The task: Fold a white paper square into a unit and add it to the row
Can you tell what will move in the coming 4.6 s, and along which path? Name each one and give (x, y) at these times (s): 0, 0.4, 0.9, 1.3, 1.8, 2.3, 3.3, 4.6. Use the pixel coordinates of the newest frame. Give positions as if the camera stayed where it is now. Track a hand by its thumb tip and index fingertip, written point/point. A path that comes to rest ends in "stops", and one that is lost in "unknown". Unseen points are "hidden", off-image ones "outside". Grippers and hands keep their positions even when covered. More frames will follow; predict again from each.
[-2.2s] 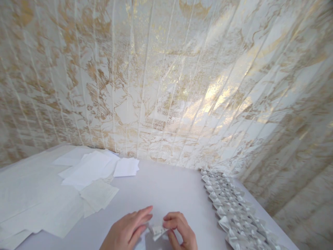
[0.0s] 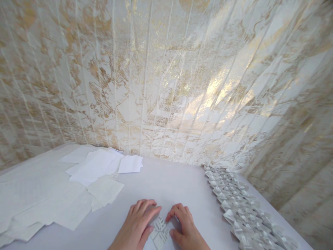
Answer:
small folded white paper unit: (160, 232) (160, 224) (157, 219) (160, 225) (159, 224) (159, 224) (162, 226) (159, 223)
left hand: (148, 226)/(162, 212) (151, 237)/(161, 232) (145, 234)/(157, 216) (149, 231)/(152, 232) (151, 222)/(152, 229) (155, 224)/(156, 225) (154, 222)/(156, 230) (159, 224)/(160, 215)
right hand: (179, 237)/(167, 224) (161, 245)/(159, 228) (168, 219)/(169, 228) (167, 229)/(165, 227) (168, 224)/(167, 227) (169, 226)/(163, 224) (167, 234)/(160, 226) (165, 226)/(155, 227)

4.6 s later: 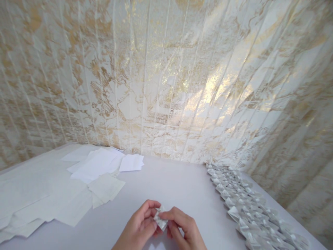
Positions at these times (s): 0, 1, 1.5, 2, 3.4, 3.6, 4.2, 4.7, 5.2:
small folded white paper unit: (161, 218) (162, 228) (162, 237) (164, 234) (161, 227) (162, 231) (163, 227) (171, 225) (158, 226)
left hand: (161, 218)/(162, 211) (171, 232)/(164, 247) unknown
right hand: (167, 221)/(157, 223) (167, 225)/(167, 230) (164, 230)/(165, 238) (166, 223)/(166, 231) (165, 222)/(163, 225) (165, 221)/(165, 231) (166, 222)/(168, 239) (170, 231)/(173, 231) (166, 233)/(155, 232)

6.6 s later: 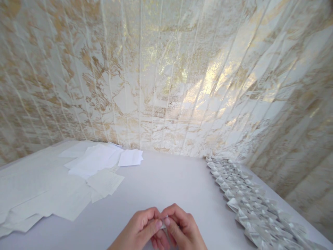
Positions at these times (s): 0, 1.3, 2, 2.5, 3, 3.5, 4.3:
small folded white paper unit: (163, 224) (160, 219) (163, 212) (163, 216) (161, 215) (166, 206) (162, 218)
left hand: (166, 217)/(165, 231) (159, 213)/(155, 220) (162, 214)/(159, 207) (164, 215)/(160, 240) (159, 210)/(160, 242) (155, 203)/(161, 206) (151, 220)/(159, 210)
right hand: (164, 217)/(159, 223) (163, 215)/(164, 222) (162, 215)/(168, 225) (162, 217)/(169, 231) (166, 212)/(168, 229) (168, 208)/(165, 212) (176, 220)/(166, 201)

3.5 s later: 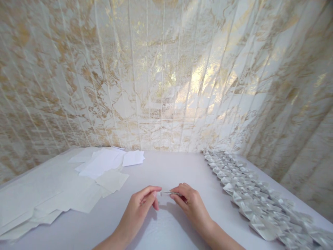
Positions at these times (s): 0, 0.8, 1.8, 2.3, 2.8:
small folded white paper unit: (168, 193) (165, 204) (164, 207) (174, 215) (275, 246)
left hand: (158, 190)/(163, 194) (156, 206)/(162, 198) (153, 213)/(161, 202) (166, 209)/(165, 199) (164, 205)/(164, 201)
right hand: (169, 194)/(168, 199) (177, 205)/(168, 191) (175, 211)/(164, 201) (179, 210)/(176, 213) (280, 238)/(276, 243)

